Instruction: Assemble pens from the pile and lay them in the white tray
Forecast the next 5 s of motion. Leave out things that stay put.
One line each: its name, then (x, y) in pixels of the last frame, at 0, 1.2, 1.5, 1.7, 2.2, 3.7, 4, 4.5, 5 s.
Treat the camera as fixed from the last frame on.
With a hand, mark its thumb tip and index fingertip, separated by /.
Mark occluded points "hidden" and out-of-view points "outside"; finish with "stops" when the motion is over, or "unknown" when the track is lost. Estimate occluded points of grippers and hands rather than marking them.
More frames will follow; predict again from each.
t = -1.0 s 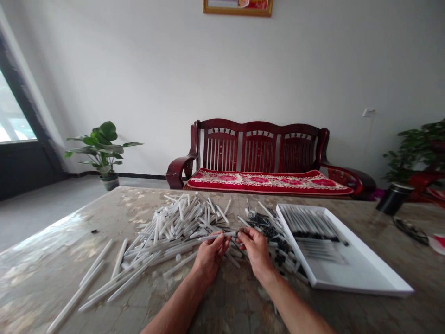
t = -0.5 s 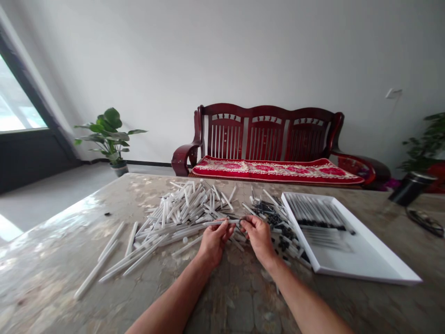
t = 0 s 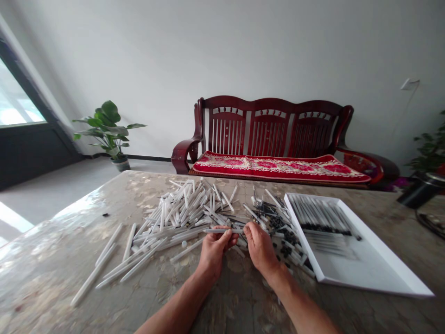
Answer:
translucent white pen: (225, 231) (230, 235) (232, 235) (232, 235) (234, 233) (243, 230) (242, 231) (250, 233) (310, 221)
left hand: (233, 231)/(228, 230) (238, 232)/(235, 234) (239, 233)/(235, 235) (239, 233)/(235, 234) (233, 227)/(233, 230) (237, 236)/(241, 231) (236, 236)/(240, 234) (240, 239)/(244, 235) (227, 230)/(229, 221)
right hand: (245, 226)/(243, 234) (248, 234)/(248, 242) (247, 234)/(247, 239) (249, 231)/(248, 241) (253, 227)/(250, 238) (261, 229)/(254, 229) (258, 231)/(253, 231) (257, 237)/(250, 237) (314, 222)/(306, 221)

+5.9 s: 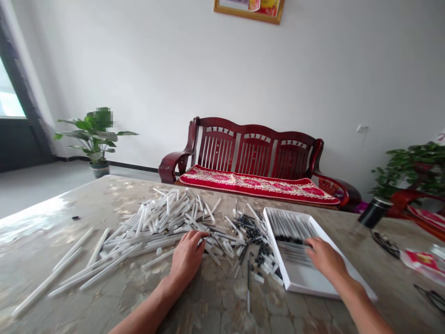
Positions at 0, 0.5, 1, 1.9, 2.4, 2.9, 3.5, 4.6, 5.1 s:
translucent white pen: hidden hidden (218, 241) (201, 236) (202, 238) (208, 242) (209, 245) (203, 237) (206, 239)
left hand: (203, 240)/(209, 236) (212, 248)/(216, 248) (217, 244)/(220, 239) (205, 230)/(204, 234) (204, 230)/(202, 234) (210, 232)/(206, 236) (214, 236)/(213, 237) (209, 237)/(208, 235) (215, 240)/(212, 238)
right hand: (308, 248)/(303, 246) (245, 241)/(242, 242) (232, 243)/(230, 243) (237, 223)/(234, 227) (226, 241)/(221, 241) (225, 245)/(220, 251) (213, 229)/(210, 221) (235, 243)/(232, 243) (228, 243)/(226, 242)

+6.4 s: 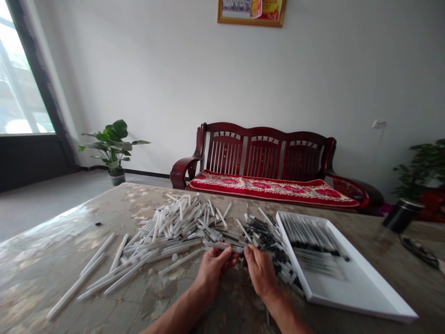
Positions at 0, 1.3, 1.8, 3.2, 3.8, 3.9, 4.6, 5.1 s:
translucent white pen: (229, 249) (233, 248) (232, 259) (216, 242) (216, 241) (216, 241) (223, 243) (227, 244)
left hand: (235, 248)/(230, 248) (237, 249)/(236, 250) (235, 250)/(236, 258) (226, 241)/(222, 238) (225, 240)/(222, 238) (225, 239)/(221, 238) (229, 242)/(225, 241) (232, 246)/(228, 245)
right hand: (244, 246)/(242, 259) (252, 239)/(252, 264) (247, 242)/(245, 249) (243, 256)/(234, 256) (250, 255)/(241, 251) (249, 250)/(244, 246) (243, 244)/(244, 242) (242, 247)/(243, 248)

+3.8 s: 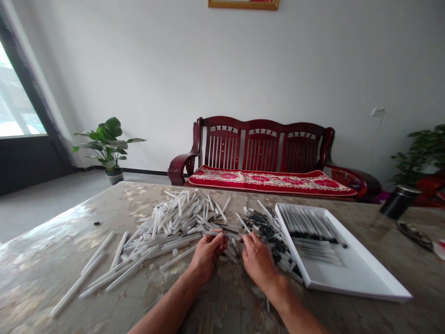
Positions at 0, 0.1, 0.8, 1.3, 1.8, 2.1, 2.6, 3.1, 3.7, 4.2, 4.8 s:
translucent white pen: (216, 235) (216, 234) (223, 236) (226, 238) (228, 238) (234, 244) (325, 253) (322, 260) hidden hidden hidden
left hand: (225, 233)/(221, 231) (225, 233)/(220, 232) (228, 235)/(224, 235) (231, 239)/(227, 238) (233, 240)/(228, 238) (239, 249)/(236, 245) (227, 237)/(225, 235) (220, 233)/(218, 232) (198, 237)/(201, 231) (216, 237)/(220, 245) (213, 232)/(215, 231)
right hand: (250, 247)/(241, 244) (249, 242)/(243, 238) (242, 237)/(244, 234) (241, 239)/(242, 240) (246, 234)/(240, 233) (248, 248)/(241, 250) (344, 257)/(339, 259) (334, 262)/(331, 263) (232, 257)/(233, 247) (234, 246)/(232, 246) (238, 246)/(244, 249)

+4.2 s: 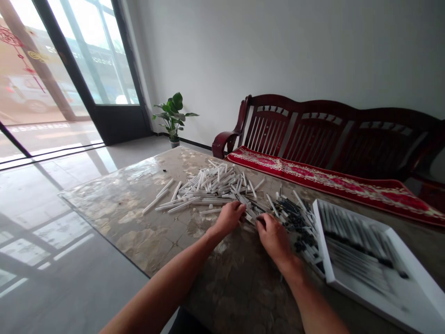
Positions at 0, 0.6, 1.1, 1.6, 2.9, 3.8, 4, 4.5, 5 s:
translucent white pen: hidden (241, 198) (236, 199) (231, 197) (242, 202) (242, 201) (244, 204) (248, 206) (248, 206)
thin black ink refill: hidden (263, 215) (262, 218) (257, 208) (259, 206) hidden hidden hidden hidden
left hand: (244, 206)/(247, 214) (243, 201)/(245, 201) (241, 193)/(241, 197) (238, 192)/(237, 197) (250, 202)/(248, 203) (248, 201)/(246, 200) (250, 203)/(248, 201) (255, 207)/(251, 205) (255, 207)/(252, 207)
right hand: (259, 220)/(257, 219) (263, 221)/(268, 226) (270, 229)/(271, 229) (268, 219)/(267, 219) (272, 207)/(273, 211) (293, 225)/(289, 225) (270, 213)/(267, 211) (264, 212)/(266, 210) (264, 212)/(262, 209)

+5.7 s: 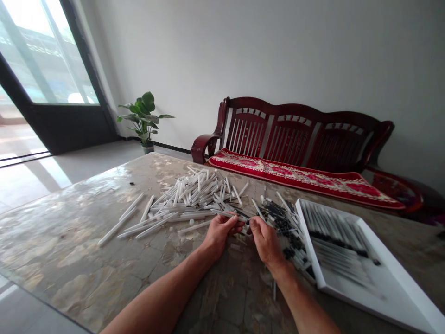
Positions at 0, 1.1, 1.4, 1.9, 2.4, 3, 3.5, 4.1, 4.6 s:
translucent white pen: (235, 217) (235, 218) (233, 219) (241, 234) (226, 212) (229, 212) (233, 214) (235, 214) (258, 223)
left hand: (241, 217)/(236, 217) (242, 219)/(238, 219) (246, 223)/(242, 220) (245, 222)/(245, 231) (234, 211)/(233, 210) (233, 210)/(230, 210) (237, 213)/(233, 214) (238, 216)/(233, 214) (245, 224)/(239, 212)
right hand: (250, 220)/(247, 227) (248, 218)/(249, 231) (252, 216)/(252, 234) (264, 214)/(261, 220) (272, 227)/(268, 223) (255, 214)/(257, 213) (251, 218)/(255, 217) (249, 219)/(250, 219) (268, 227)/(264, 226)

